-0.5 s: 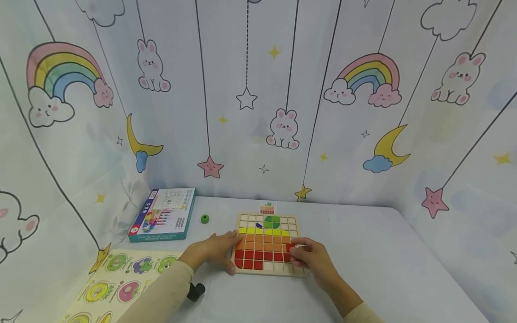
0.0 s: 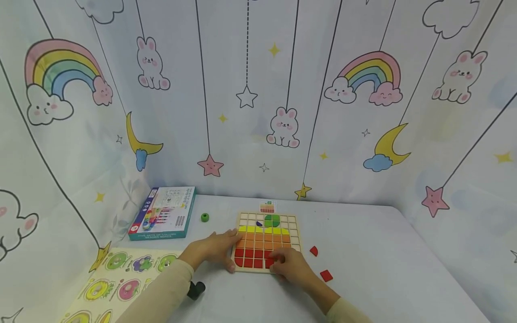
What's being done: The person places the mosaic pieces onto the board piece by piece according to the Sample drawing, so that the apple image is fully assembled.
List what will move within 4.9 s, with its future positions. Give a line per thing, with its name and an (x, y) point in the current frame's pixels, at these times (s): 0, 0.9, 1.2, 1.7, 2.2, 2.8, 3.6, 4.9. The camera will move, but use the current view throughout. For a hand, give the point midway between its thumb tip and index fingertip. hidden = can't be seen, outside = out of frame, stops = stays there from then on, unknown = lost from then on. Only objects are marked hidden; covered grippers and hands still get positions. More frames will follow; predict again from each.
red square mosaic tile: (326, 275) (326, 275) (326, 275) (328, 254) (311, 242) (278, 263) stops
right hand: (270, 265) (331, 267) (329, 278) (330, 252) (314, 243) (279, 265) (322, 243) (313, 242)

